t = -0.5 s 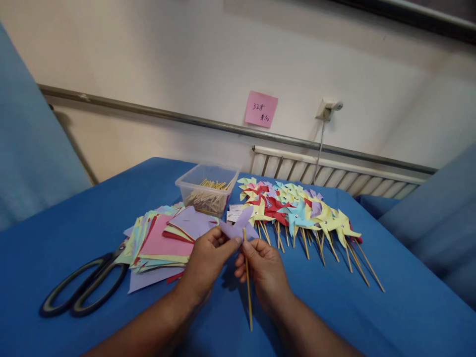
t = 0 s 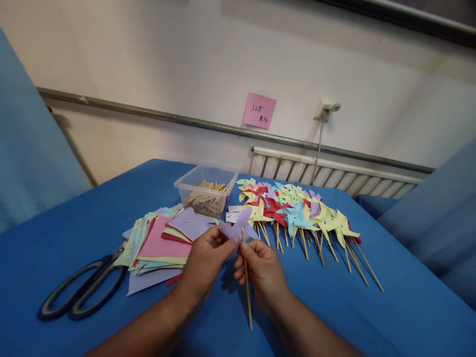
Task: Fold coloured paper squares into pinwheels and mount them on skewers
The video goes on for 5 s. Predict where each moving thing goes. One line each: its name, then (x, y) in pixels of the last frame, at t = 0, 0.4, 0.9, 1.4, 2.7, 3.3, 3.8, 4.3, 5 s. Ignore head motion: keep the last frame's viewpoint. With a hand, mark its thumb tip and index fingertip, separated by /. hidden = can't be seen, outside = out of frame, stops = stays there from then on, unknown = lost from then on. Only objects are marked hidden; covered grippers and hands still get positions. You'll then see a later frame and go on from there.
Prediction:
purple paper pinwheel on a skewer: (242, 229) (247, 225) (244, 227) (238, 230) (242, 236) (243, 236) (241, 236) (233, 224) (235, 221)
left hand: (242, 238)/(239, 235) (241, 238)/(243, 228) (244, 240)/(240, 237) (238, 233)/(231, 229) (243, 235)/(239, 240) (245, 239)/(243, 240) (243, 237)/(241, 240) (232, 227)/(229, 232) (232, 233)/(229, 219)

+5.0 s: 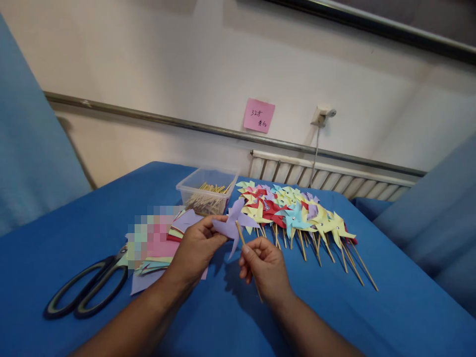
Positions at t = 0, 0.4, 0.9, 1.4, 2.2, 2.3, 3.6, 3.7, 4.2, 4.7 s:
purple paper pinwheel on a skewer: (236, 222) (235, 230) (236, 233) (235, 229) (230, 227) (228, 227) (267, 207) (272, 209) stops
left hand: (233, 233)/(230, 220) (235, 231)/(229, 222) (236, 231)/(236, 220) (235, 228)/(233, 230) (231, 227)/(227, 229) (229, 224)/(225, 228) (230, 225)/(230, 223) (231, 226)/(230, 224) (235, 232)/(235, 230) (238, 236)/(239, 236)
right hand: (242, 245)/(245, 253) (242, 250)/(243, 260) (239, 256)/(239, 262) (237, 251)/(235, 256) (230, 254)/(235, 257) (228, 256)/(235, 260) (264, 229)/(267, 240) (270, 228)/(272, 238) (273, 233)/(276, 242) (272, 234)/(275, 241)

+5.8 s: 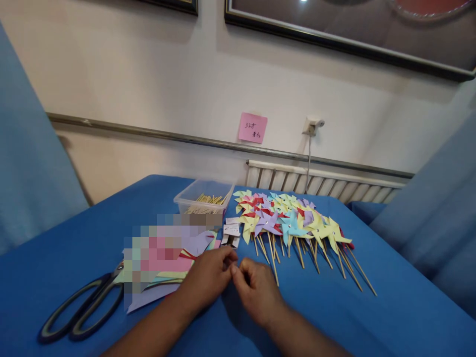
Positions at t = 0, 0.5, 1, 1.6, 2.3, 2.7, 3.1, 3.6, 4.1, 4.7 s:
purple paper square with diagonal cuts: (193, 239) (193, 239) (199, 230) (205, 230) (203, 225) (209, 237) (197, 233) (231, 243) (254, 262) (256, 264)
left hand: (232, 268)/(238, 266) (206, 242)/(203, 242) (199, 236)/(197, 248) (198, 238)/(194, 249) (192, 227)/(190, 226) (199, 240)/(200, 243) (200, 227)/(198, 227) (216, 231)/(209, 232) (231, 244)/(225, 250) (226, 234)/(238, 247)
right hand: (235, 269)/(240, 285) (220, 295)/(224, 304) (218, 302)/(221, 306) (219, 303)/(220, 306) (220, 302)/(220, 306) (222, 295)/(209, 278) (205, 301)/(193, 285) (219, 293)/(209, 287) unknown

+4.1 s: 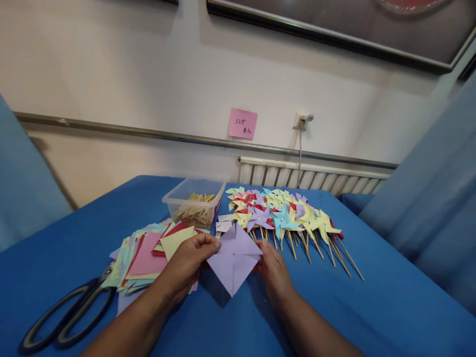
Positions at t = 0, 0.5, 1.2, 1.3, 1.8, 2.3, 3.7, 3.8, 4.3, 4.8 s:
purple paper square with diagonal cuts: (234, 257) (238, 260) (234, 252) (232, 252) (241, 241) (240, 244) (234, 262) (233, 262) (228, 254) (228, 253)
left hand: (222, 242)/(217, 248) (217, 232)/(230, 244) (231, 246)/(232, 244) (229, 245)/(229, 244) (231, 246)/(236, 249) (233, 248)/(233, 249) (235, 254)/(235, 251) (235, 254)/(234, 251) (229, 247)/(228, 246) (229, 247)/(228, 244)

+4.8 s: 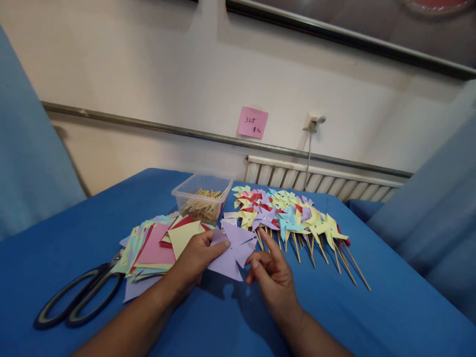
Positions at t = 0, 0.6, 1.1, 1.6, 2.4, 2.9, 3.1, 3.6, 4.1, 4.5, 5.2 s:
purple paper square with diagonal cuts: (233, 249) (241, 244) (240, 249) (240, 251) (238, 252) (238, 251) (235, 250) (241, 272) (248, 258) (248, 256) (225, 238)
left hand: (234, 243)/(233, 240) (239, 244)/(244, 245) (239, 244)/(241, 249) (244, 252)/(246, 254) (247, 256)/(246, 253) (247, 255)/(246, 253) (241, 251)/(243, 246) (242, 275)/(245, 260) (247, 257)/(247, 250) (249, 260)/(247, 261) (228, 240)/(231, 234)
right hand: (254, 261)/(258, 235) (247, 258)/(240, 260) (246, 258)/(246, 270) (249, 254)/(252, 267) (246, 256)/(250, 269) (247, 255)/(249, 268) (256, 251)/(253, 249) (242, 272)/(246, 257) (251, 254)/(257, 247) (252, 256)/(258, 247) (246, 266)/(257, 234)

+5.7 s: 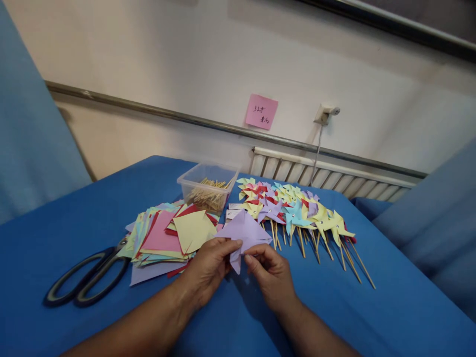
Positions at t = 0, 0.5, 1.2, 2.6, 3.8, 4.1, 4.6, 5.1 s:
purple paper square with diagonal cuts: (242, 237) (246, 240) (248, 241) (249, 259) (248, 243) (238, 232) (247, 242) (250, 245)
left hand: (245, 240)/(245, 245) (249, 245)/(249, 251) (250, 245)/(246, 257) (249, 263)/(247, 264) (247, 242)/(248, 237) (236, 231)/(239, 225) (246, 244)/(247, 244) (250, 247)/(250, 246)
right hand: (247, 258)/(246, 258) (250, 251)/(255, 259) (251, 253)/(257, 261) (253, 260)/(255, 240) (259, 246)/(262, 236) (257, 250)/(266, 230) (252, 254)/(253, 263) (253, 252)/(258, 262)

